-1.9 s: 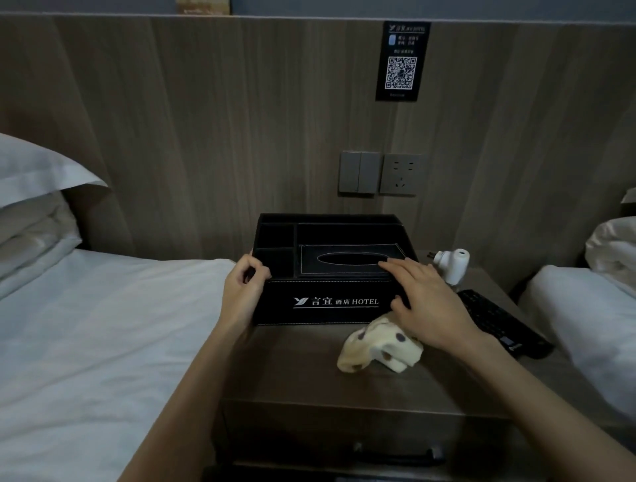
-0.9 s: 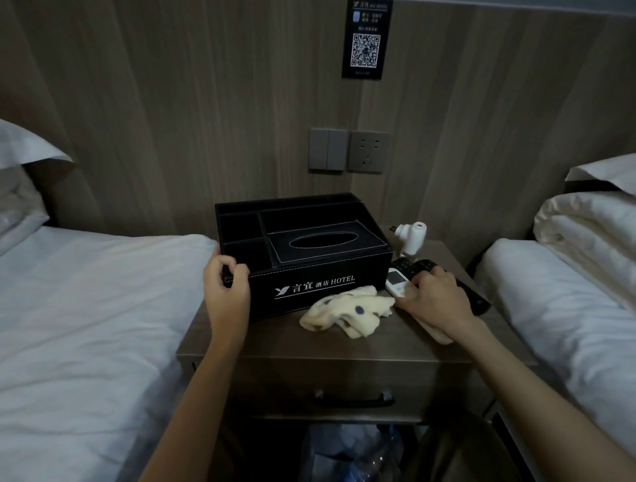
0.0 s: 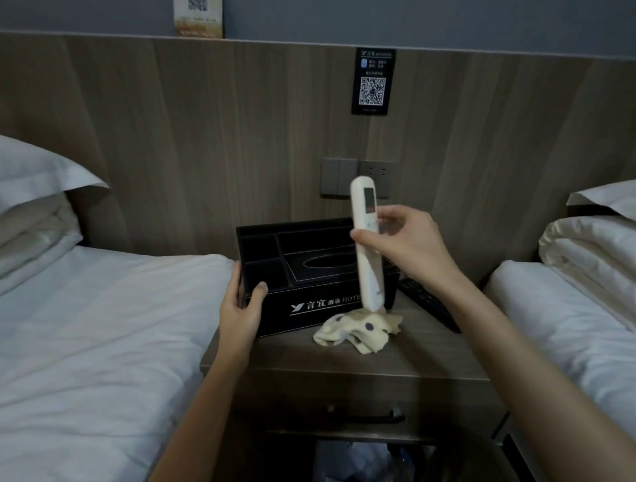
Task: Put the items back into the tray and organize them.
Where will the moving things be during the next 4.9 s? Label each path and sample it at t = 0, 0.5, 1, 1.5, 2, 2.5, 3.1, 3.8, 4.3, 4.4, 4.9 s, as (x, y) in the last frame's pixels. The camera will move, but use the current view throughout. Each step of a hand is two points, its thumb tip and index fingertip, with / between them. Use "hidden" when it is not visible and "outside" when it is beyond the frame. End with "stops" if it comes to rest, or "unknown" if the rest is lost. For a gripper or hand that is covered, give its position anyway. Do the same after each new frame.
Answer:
white air conditioner remote: (368, 244) (264, 200) (258, 242) (266, 237) stops
wide black TV remote: (425, 301) (425, 301) (425, 301) (425, 301) (425, 301) (442, 307) (451, 306) (382, 224) (239, 218) (227, 220) (254, 239)
slim black remote: (462, 306) (462, 306) (462, 306) (462, 306) (462, 306) (466, 303) (488, 309) (460, 248) (321, 214) (306, 212) (294, 221)
left hand: (263, 283)/(242, 259) (264, 285)/(243, 261) (265, 287)/(244, 264) (273, 278)/(258, 245) (423, 295)/(429, 261) (423, 305)/(434, 292) (438, 314)/(456, 293) (380, 248)/(386, 210) (237, 236)/(240, 204) (221, 227)/(232, 205) (237, 231)/(263, 230)
right hand: (351, 232)/(363, 212) (247, 198)/(276, 178) (240, 242)/(266, 223) (323, 228)/(322, 210) (468, 288)/(470, 277) (474, 315)/(463, 299) (483, 313)/(476, 305) (449, 226)/(446, 201) (307, 196)/(315, 161) (290, 195)/(300, 162) (276, 210)/(301, 183)

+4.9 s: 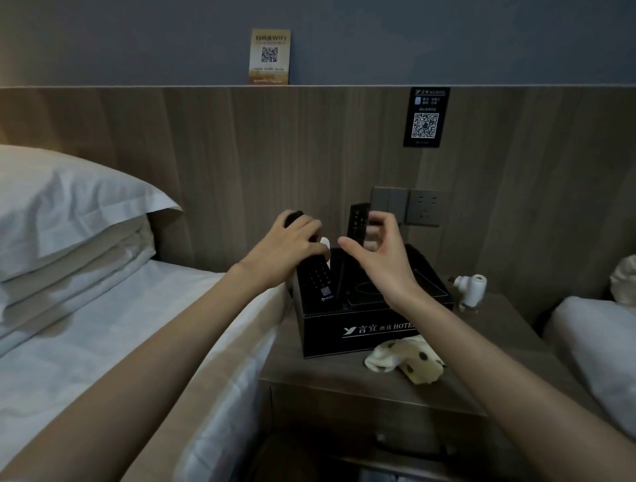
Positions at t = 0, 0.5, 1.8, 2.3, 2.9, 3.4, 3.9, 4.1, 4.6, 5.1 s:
wide black TV remote: (312, 262) (318, 287) (314, 281) (318, 269) stops
slim black remote: (353, 248) (353, 254) (330, 287) (326, 282) stops
white plug-in mosquito repeller: (471, 291) (471, 291) (471, 291) (468, 289) (465, 287) (473, 237) (375, 225) (364, 233) (362, 234) (364, 244)
left hand: (298, 255)/(322, 255) (306, 273)/(332, 264) (308, 269)/(308, 253) (397, 268)/(398, 248) (417, 299)/(417, 283) (414, 301)/(417, 284) (408, 315)/(415, 298) (396, 316)/(393, 298) stops
right hand: (339, 238)/(361, 214) (341, 247)/(363, 227) (319, 298)/(338, 279) (443, 272)/(444, 256) (456, 284)/(471, 271) (460, 243)/(478, 225) (375, 233)/(369, 211) (366, 240)/(356, 217) (374, 232)/(348, 225) (367, 239)/(349, 236)

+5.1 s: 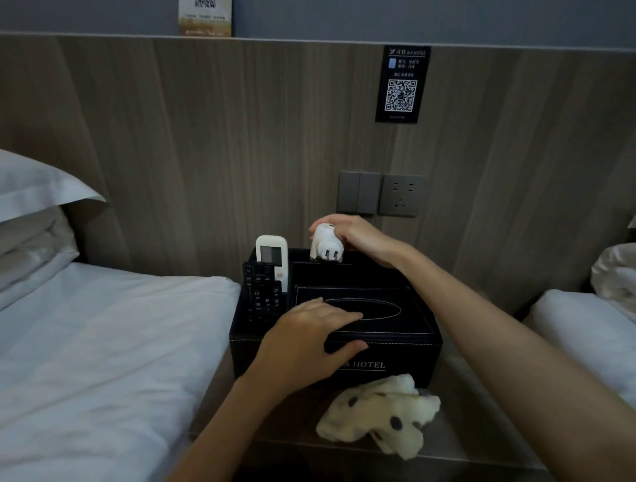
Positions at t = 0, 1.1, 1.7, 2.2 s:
black hotel organizer tray: (336, 316) (335, 327) (329, 293) (326, 267)
left hand: (368, 343)/(364, 312) (286, 366)/(297, 326) (280, 322)/(298, 295) (282, 295)/(299, 269)
right hand: (332, 238)/(309, 234) (392, 351)/(373, 321) (383, 306)/(364, 287) (371, 278)/(354, 263)

